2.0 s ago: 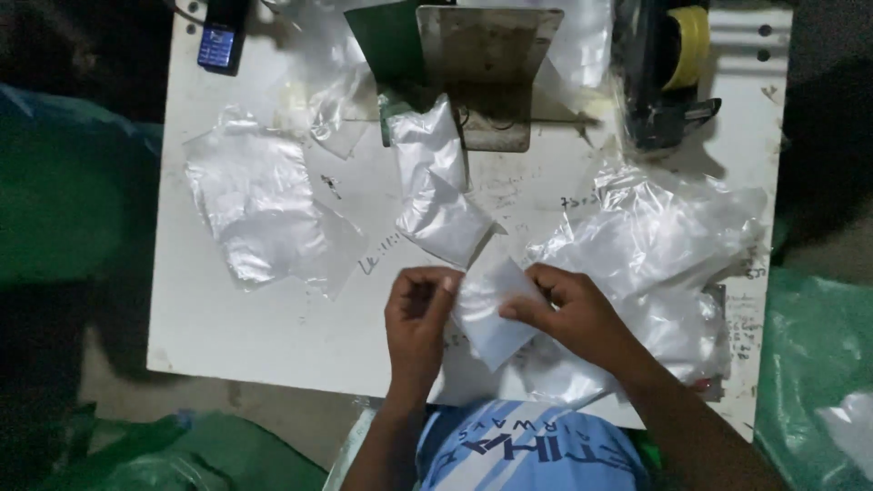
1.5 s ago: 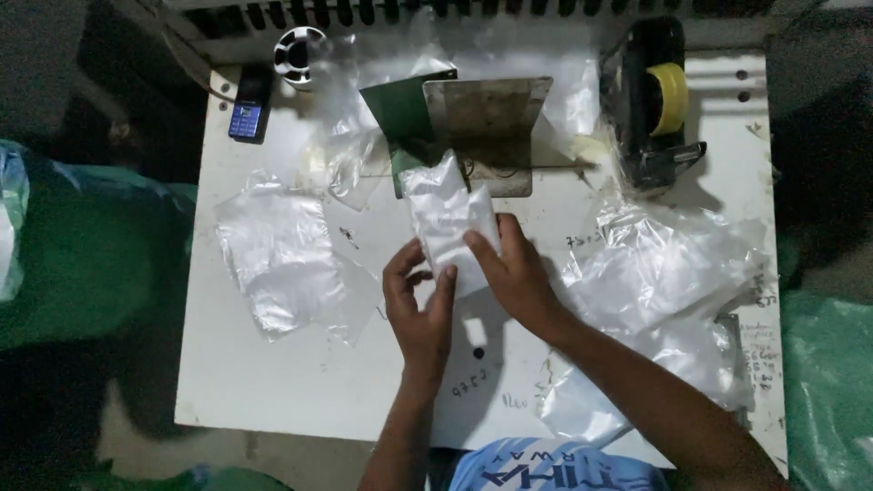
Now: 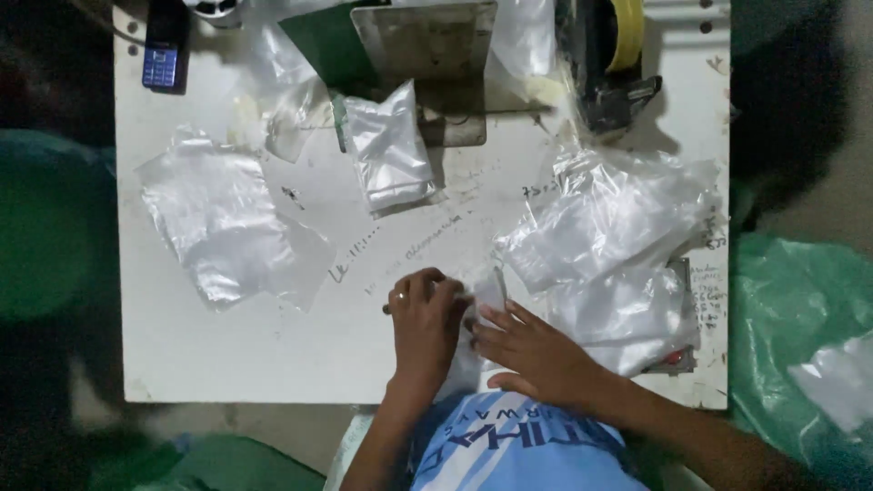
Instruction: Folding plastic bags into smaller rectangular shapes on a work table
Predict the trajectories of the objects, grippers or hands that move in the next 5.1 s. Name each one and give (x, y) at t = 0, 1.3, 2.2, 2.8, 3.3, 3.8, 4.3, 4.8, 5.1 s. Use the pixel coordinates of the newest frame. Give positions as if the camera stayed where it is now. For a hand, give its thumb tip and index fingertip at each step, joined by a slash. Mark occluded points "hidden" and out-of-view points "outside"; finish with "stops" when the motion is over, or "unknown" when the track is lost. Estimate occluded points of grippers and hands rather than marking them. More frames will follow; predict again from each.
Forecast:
folded plastic bag packet: (475, 327) (493, 355) (469, 289) (490, 318) (385, 129) (387, 148) stops
bundle of clear plastic bags: (522, 38) (522, 38) (522, 38) (522, 38) (522, 38) (522, 38) (483, 5) (563, 83) (571, 185)
bundle of clear plastic bags: (280, 55) (280, 55) (280, 55) (280, 55) (280, 55) (280, 55) (302, 21) (337, 166) (459, 284)
left hand: (461, 299)/(457, 286) (470, 337)/(463, 332) (479, 323)/(469, 320) (471, 299)/(463, 295) (372, 145)/(349, 155) (272, 123)/(268, 122) (305, 33)/(275, 52) (317, 174)/(275, 152) (427, 276)/(393, 221)
right hand: (488, 384)/(474, 347) (490, 330)/(491, 304) (684, 130)/(692, 146) (496, 291)/(509, 266) (389, 138)/(431, 149) (492, 111)/(498, 94) (484, 3)/(506, 13) (584, 115)/(605, 97) (579, 197)/(600, 148)

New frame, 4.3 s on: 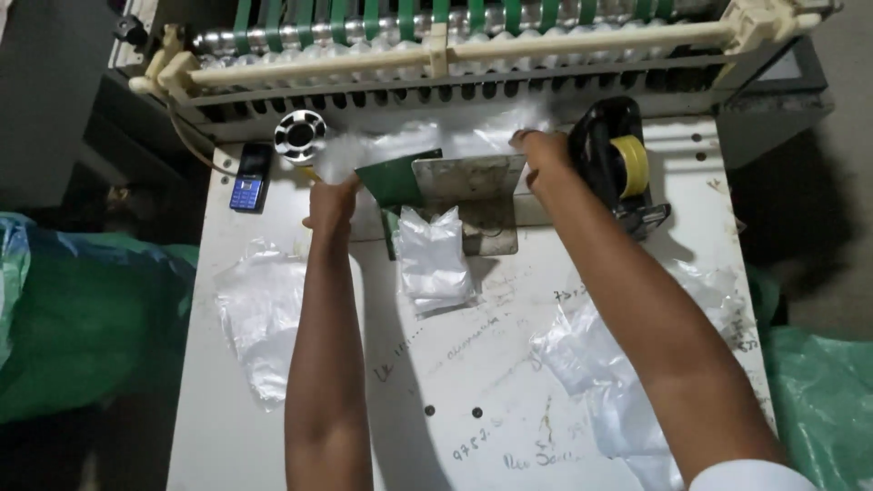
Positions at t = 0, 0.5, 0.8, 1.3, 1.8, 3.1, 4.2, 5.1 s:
bundle of clear plastic bags: (507, 134) (589, 210) (604, 295) outside outside outside (561, 480) outside
bundle of clear plastic bags: (362, 153) (394, 276) (498, 381) (464, 368) stops
single clear plastic bag: (348, 365) (348, 365) (348, 365) (348, 365) (348, 365) (348, 365) (326, 406) (399, 469)
left hand: (366, 164)/(337, 176) (383, 287)/(347, 268) (472, 375)/(438, 321) outside outside outside/(494, 467) (333, 439)/(331, 436) (404, 464)/(392, 473)
right hand: (508, 133)/(526, 139) (610, 238)/(626, 222) (614, 308)/(627, 264) outside (677, 358)/(664, 340) outside outside/(546, 458) outside/(496, 451)

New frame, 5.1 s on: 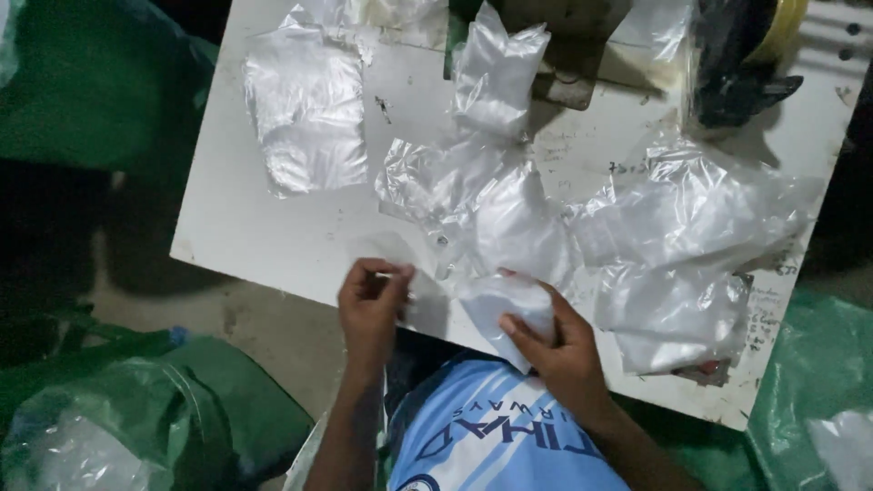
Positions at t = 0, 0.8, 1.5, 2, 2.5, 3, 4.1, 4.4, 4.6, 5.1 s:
bundle of clear plastic bags: (507, 314) (506, 310) (618, 283) stops
bundle of clear plastic bags: (484, 211) (484, 211) (490, 206) (520, 347) (505, 288) (510, 311) (483, 290) (477, 237) (490, 259) (506, 234)
single clear plastic bag: (402, 273) (479, 284) hidden hidden hidden hidden hidden hidden hidden hidden
single clear plastic bag: hidden hidden hidden (312, 142) (312, 142) (308, 133) (472, 232) (480, 204) (491, 203) hidden
left hand: (409, 269)/(394, 274) (513, 301)/(494, 309) (505, 215)/(408, 188) (459, 369)/(505, 332) (472, 289)/(424, 243) (342, 173)/(340, 180) (472, 240)/(479, 245) (512, 252)/(505, 249) (500, 227)/(495, 224) (515, 269)/(519, 224)
right hand: (503, 324)/(504, 279) (504, 302)/(512, 271) (524, 246)/(561, 194) (551, 361)/(526, 338) (536, 286)/(530, 280) (506, 296)/(497, 290) (490, 293)/(492, 269) (517, 254)/(522, 219) (508, 265)/(501, 238) (537, 242)/(542, 223)

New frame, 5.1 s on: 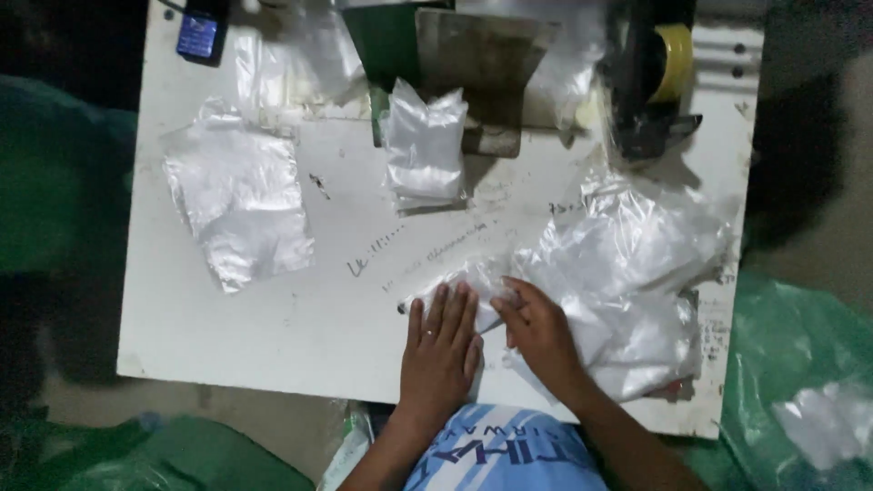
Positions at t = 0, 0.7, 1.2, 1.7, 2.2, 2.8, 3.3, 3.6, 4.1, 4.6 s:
bundle of clear plastic bags: (573, 338) (573, 338) (573, 338) (573, 338) (573, 338) (573, 338) (565, 365) (489, 358) (484, 364) (488, 382)
bundle of clear plastic bags: (467, 293) (478, 346) (476, 354) (478, 309) (469, 320) (489, 328) (503, 330) (435, 288) stops
left hand: (479, 336)/(475, 294) (465, 338)/(464, 323) (459, 335)/(454, 335) (448, 339)/(445, 336) (469, 338)/(467, 338) (506, 354)/(504, 355) (456, 294)/(446, 291) (478, 339)/(477, 321) (473, 348)/(477, 338) (472, 358)/(468, 349)
right hand: (496, 305)/(498, 280) (486, 347)/(501, 288) (482, 339)/(489, 337) (705, 135)/(717, 136) (682, 156)/(669, 161) (593, 313)/(584, 322) (563, 344)/(596, 324) (502, 322)/(505, 317) (492, 391)/(498, 340) (494, 365)/(494, 348)

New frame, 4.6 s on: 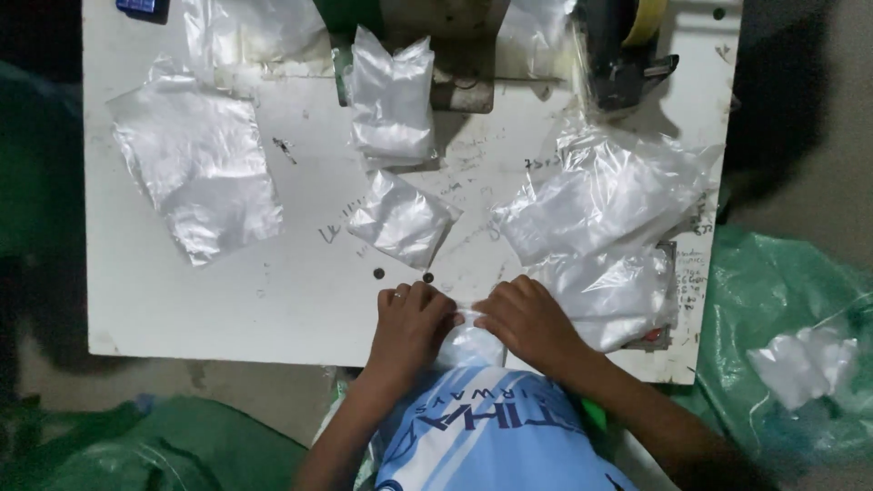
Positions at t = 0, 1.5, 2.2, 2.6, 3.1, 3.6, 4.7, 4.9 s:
bundle of clear plastic bags: (471, 341) (484, 268) (406, 197) stops
folded plastic bag packet: (611, 291) (611, 291) (570, 300) (466, 305) (465, 336) (462, 337) (475, 291) (484, 281)
left hand: (454, 318)/(449, 310) (503, 308)/(499, 308) (451, 275)/(449, 271) (451, 300)/(448, 275) (449, 322)/(449, 312) (443, 312)/(439, 308) (486, 325)/(477, 329) (511, 318)/(506, 323)
right hand: (475, 323)/(475, 308) (521, 295)/(525, 320) (595, 291)/(603, 303) (475, 372)/(457, 344) (469, 329)/(469, 309) (463, 311)/(466, 306) (689, 136)/(685, 165) (521, 282)/(527, 302)

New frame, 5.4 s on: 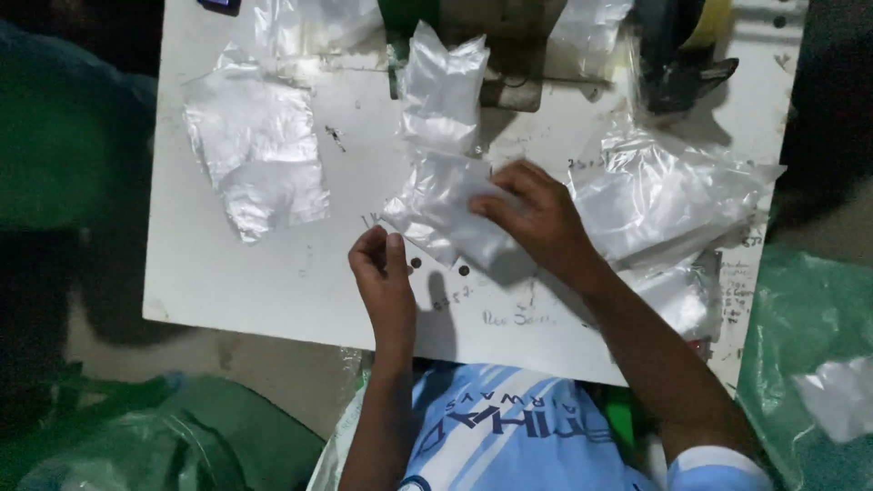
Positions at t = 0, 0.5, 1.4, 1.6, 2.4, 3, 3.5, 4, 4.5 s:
stack of folded plastic bag packets: (443, 93) (443, 93) (578, 166) (802, 226) hidden hidden hidden hidden hidden
bundle of clear plastic bags: (416, 228) (436, 217) hidden hidden hidden hidden hidden hidden hidden
folded plastic bag packet: (480, 225) (442, 196) hidden hidden hidden hidden hidden hidden hidden
bundle of clear plastic bags: (334, 25) (334, 25) (334, 25) (334, 11) outside outside (439, 171) (433, 192) (433, 192)
bundle of clear plastic bags: (589, 30) (589, 30) (589, 30) (589, 30) outside (620, 75) (609, 180) (526, 294) (506, 363)
left hand: (396, 235)/(379, 232) (441, 223)/(397, 184) (570, 197)/(552, 151) (602, 185)/(597, 151) outside outside (499, 218)/(452, 173) (513, 298)/(523, 288) (489, 328)/(457, 370)
right hand: (470, 205)/(482, 194) (442, 210)/(473, 179) (606, 176)/(596, 169) (730, 272)/(774, 242) outside (627, 95)/(659, 58) (637, 206)/(680, 198) (549, 331)/(629, 265) (503, 391)/(507, 355)

